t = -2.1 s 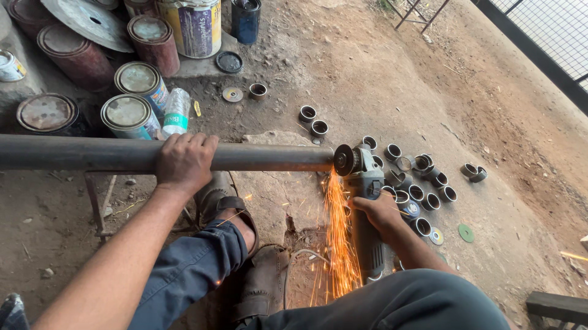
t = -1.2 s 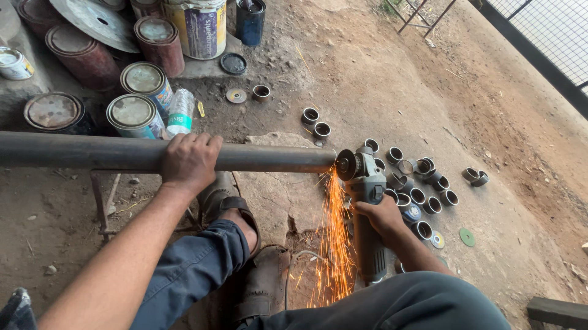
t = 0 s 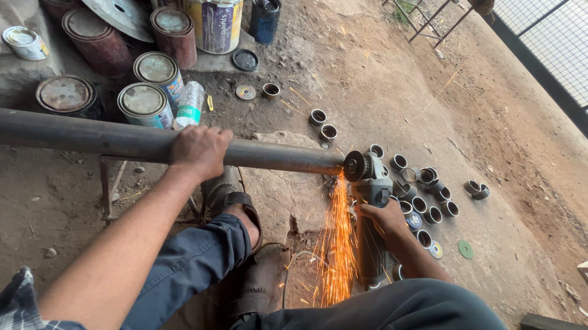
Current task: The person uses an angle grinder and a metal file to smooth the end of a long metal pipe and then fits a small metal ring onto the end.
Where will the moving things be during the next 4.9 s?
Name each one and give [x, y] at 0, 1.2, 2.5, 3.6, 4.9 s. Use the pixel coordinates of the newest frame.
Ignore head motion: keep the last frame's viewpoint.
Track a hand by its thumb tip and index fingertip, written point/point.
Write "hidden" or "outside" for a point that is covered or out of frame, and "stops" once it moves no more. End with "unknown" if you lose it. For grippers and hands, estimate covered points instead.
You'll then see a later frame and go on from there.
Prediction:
left hand: [216, 153]/[223, 143] [215, 153]/[222, 142] [213, 156]/[221, 143] [216, 163]/[221, 144] [216, 170]/[220, 147]

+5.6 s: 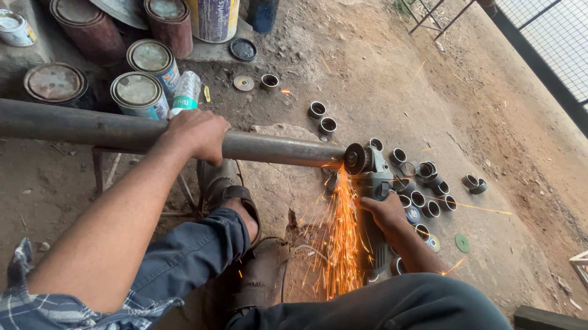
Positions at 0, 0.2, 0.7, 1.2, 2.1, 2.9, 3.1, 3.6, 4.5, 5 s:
left hand: [214, 165]/[218, 139] [212, 165]/[217, 141] [211, 166]/[218, 141] [209, 165]/[217, 144] [211, 163]/[221, 139] [216, 147]/[223, 137] stops

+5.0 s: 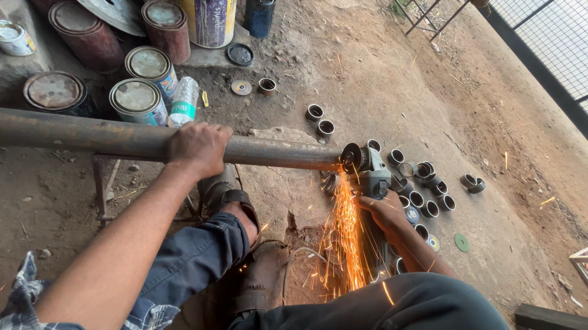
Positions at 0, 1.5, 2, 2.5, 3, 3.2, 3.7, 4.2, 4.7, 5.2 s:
left hand: [216, 151]/[223, 139] [215, 157]/[221, 143] [216, 159]/[220, 142] [215, 160]/[220, 142] [217, 169]/[219, 144] [217, 170]/[219, 143] [215, 172]/[218, 144] [224, 153]/[230, 139] [223, 142]/[229, 135] [219, 142]/[225, 137]

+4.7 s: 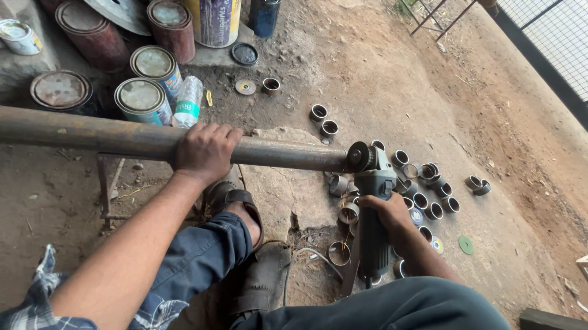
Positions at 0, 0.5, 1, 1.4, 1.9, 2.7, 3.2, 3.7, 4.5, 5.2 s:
left hand: [227, 143]/[234, 136] [224, 143]/[229, 138] [228, 142]/[232, 138] [226, 142]/[228, 141] [224, 147]/[231, 142] [224, 154]/[229, 144] [226, 157]/[231, 145] [226, 157]/[229, 145] [225, 162]/[228, 145] [226, 172]/[230, 146]

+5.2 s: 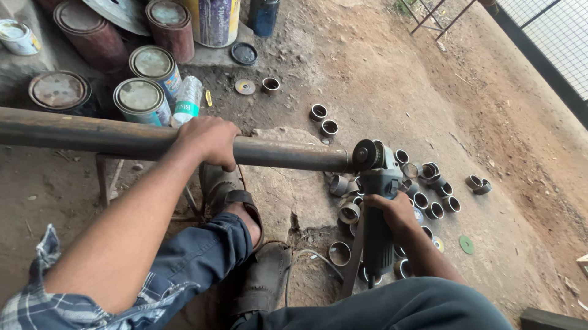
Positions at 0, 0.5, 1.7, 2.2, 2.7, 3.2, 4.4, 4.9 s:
left hand: [227, 170]/[231, 145] [229, 156]/[239, 140] [230, 156]/[235, 143] [229, 157]/[234, 144] [230, 158]/[234, 144] [230, 160]/[234, 145] [231, 170]/[234, 146] [231, 170]/[233, 147]

